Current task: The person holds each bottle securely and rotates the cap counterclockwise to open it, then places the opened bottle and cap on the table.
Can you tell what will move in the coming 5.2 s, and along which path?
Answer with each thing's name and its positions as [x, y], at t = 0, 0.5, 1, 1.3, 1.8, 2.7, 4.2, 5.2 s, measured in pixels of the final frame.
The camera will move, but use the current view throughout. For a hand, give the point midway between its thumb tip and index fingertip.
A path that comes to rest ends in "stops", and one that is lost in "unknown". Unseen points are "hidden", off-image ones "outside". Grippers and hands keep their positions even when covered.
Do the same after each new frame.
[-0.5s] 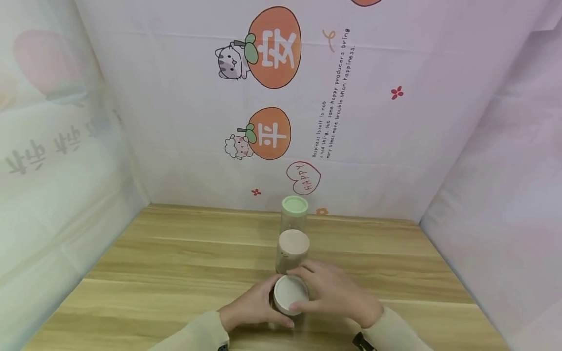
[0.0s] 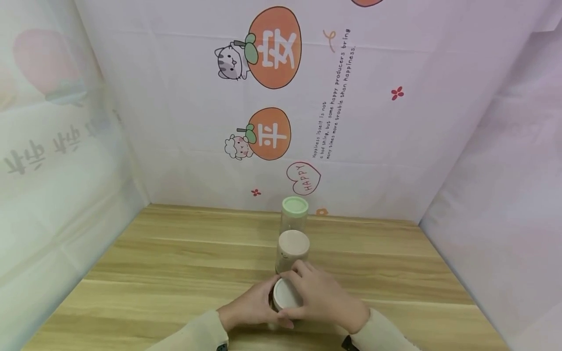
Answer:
right hand: [286, 295] [285, 296] [286, 309] [284, 313] [290, 293] [291, 295] [291, 294] [284, 303]

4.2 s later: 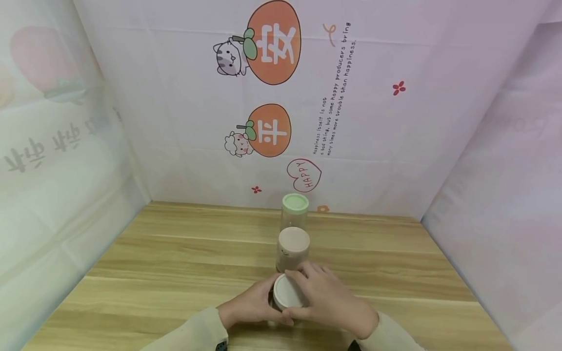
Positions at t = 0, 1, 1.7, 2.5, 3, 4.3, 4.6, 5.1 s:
off-white jar lid: [289, 292] [289, 294] [291, 291] [290, 291] [289, 293] [288, 289] [289, 286] [299, 277]
right hand: [291, 291] [283, 301] [296, 291] [289, 291] [286, 293] [286, 288] [287, 284] [297, 272]

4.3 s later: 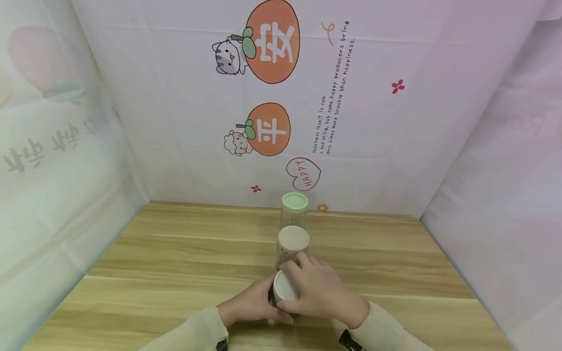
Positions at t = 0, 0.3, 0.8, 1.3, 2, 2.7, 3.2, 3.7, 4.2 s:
off-white jar lid: [288, 287] [288, 284] [298, 275] [314, 276] [327, 290] [332, 297] [336, 302] stops
right hand: [285, 286] [286, 282] [296, 270] [315, 274] [333, 289] [340, 296] [341, 300] stops

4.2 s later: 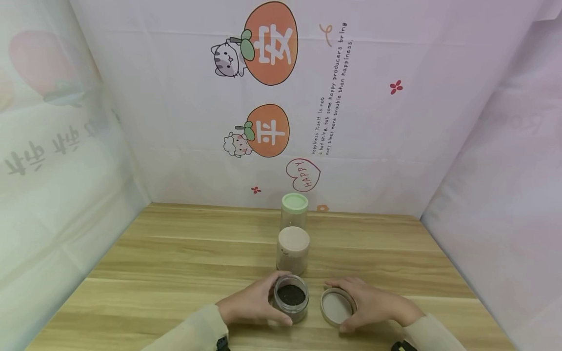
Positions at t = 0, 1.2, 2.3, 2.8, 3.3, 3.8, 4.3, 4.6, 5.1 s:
left hand: [296, 294] [290, 246] [298, 246] stops
right hand: [339, 304] [337, 292] [327, 251] [304, 239] [294, 237] stops

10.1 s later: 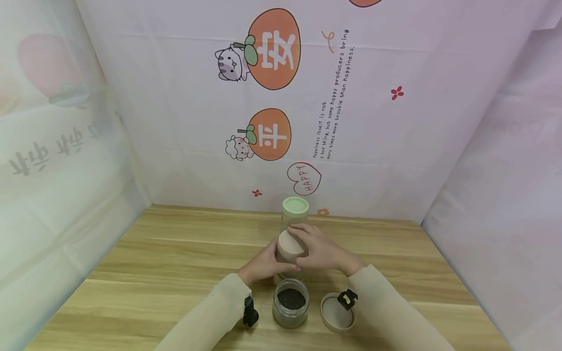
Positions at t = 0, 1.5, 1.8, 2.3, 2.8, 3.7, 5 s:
pinkish-beige jar lid: [292, 244] [292, 243] [292, 244] [290, 241] [290, 242] [302, 233] [327, 259]
right hand: [297, 244] [294, 244] [290, 244] [291, 239] [290, 238] [302, 230] [332, 256]

